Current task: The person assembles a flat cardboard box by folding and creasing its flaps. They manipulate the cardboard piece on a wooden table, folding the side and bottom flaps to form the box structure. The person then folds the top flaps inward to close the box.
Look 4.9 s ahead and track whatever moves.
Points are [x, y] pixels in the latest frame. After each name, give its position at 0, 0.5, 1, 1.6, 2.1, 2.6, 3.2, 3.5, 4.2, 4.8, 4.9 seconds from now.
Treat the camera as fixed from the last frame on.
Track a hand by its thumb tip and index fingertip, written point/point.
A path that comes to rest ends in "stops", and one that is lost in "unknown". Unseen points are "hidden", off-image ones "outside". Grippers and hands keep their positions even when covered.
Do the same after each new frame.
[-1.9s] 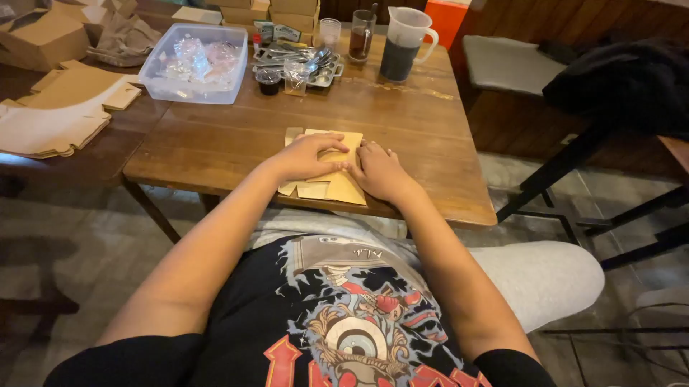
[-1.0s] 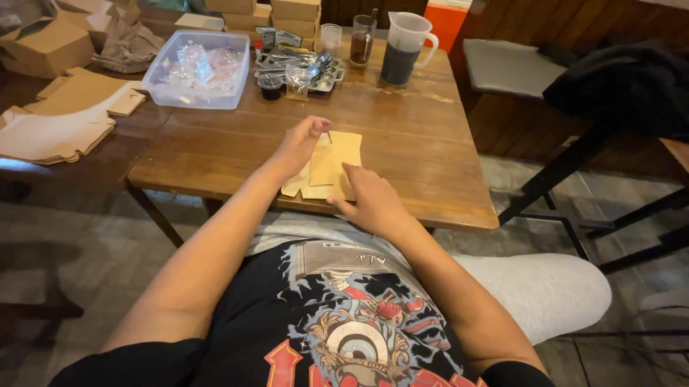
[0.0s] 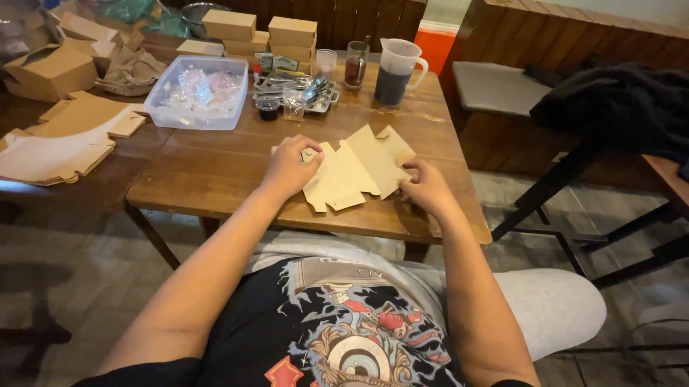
flat tan cardboard box blank: [353, 170] [360, 173] [368, 186] [359, 198] [347, 187] stops
left hand: [323, 156]/[321, 153] [353, 202]/[338, 184] [369, 198]/[357, 177] [361, 206]/[360, 186] [340, 190]/[354, 177] [341, 191]/[353, 179] [350, 195]/[355, 179] stops
right hand: [399, 183]/[404, 167] [409, 177]/[421, 160] [393, 191]/[400, 194] [389, 208]/[385, 189] [372, 198]/[367, 186] [371, 189]/[366, 180] [375, 189]/[366, 180] [381, 198]/[370, 192] [374, 188]/[364, 176] [383, 195]/[365, 186] [381, 195]/[367, 187]

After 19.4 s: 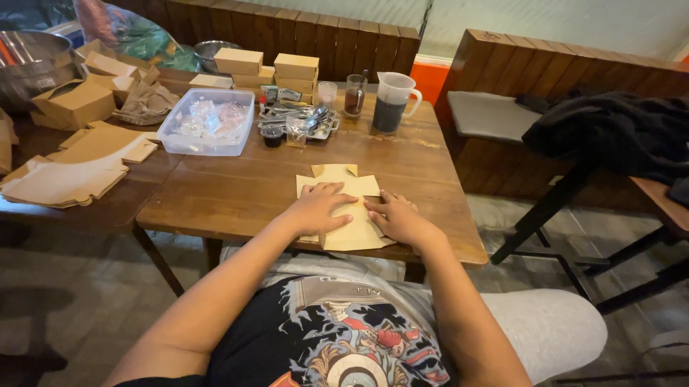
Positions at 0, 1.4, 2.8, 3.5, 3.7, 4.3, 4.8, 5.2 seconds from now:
right hand: [371, 212]/[364, 208] [373, 215]/[366, 212] [370, 216]/[364, 210] [365, 207]/[358, 198] [367, 207]/[359, 200] [371, 215]/[363, 211] [363, 204]/[357, 196] [366, 208]/[359, 198]

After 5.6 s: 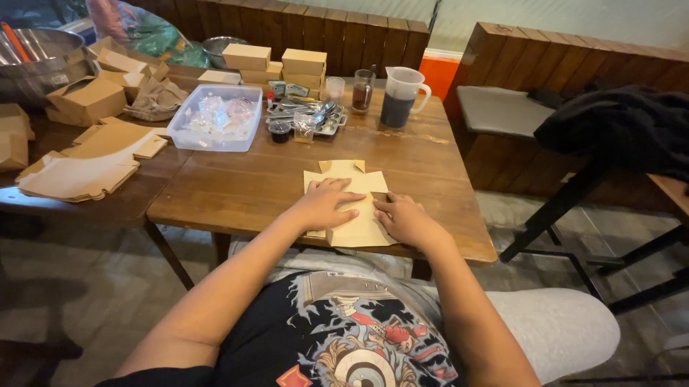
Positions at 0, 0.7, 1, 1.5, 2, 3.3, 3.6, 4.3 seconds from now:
flat tan cardboard box blank: [350, 204] [350, 205] [349, 205] [350, 205] [349, 206] [348, 205] [348, 206] [366, 200]
left hand: [357, 212]/[363, 199] [358, 212]/[363, 199] [357, 212]/[362, 199] [356, 211]/[362, 199] [299, 195]/[327, 186] [320, 192]/[327, 193] [323, 194]/[328, 194] [345, 200]/[348, 187]
right hand: [379, 212]/[372, 205] [372, 213]/[376, 206] [373, 209]/[376, 204] [369, 208]/[371, 198] [370, 208]/[370, 196] [371, 205]/[369, 195] [370, 208]/[367, 197] [359, 210]/[352, 204]

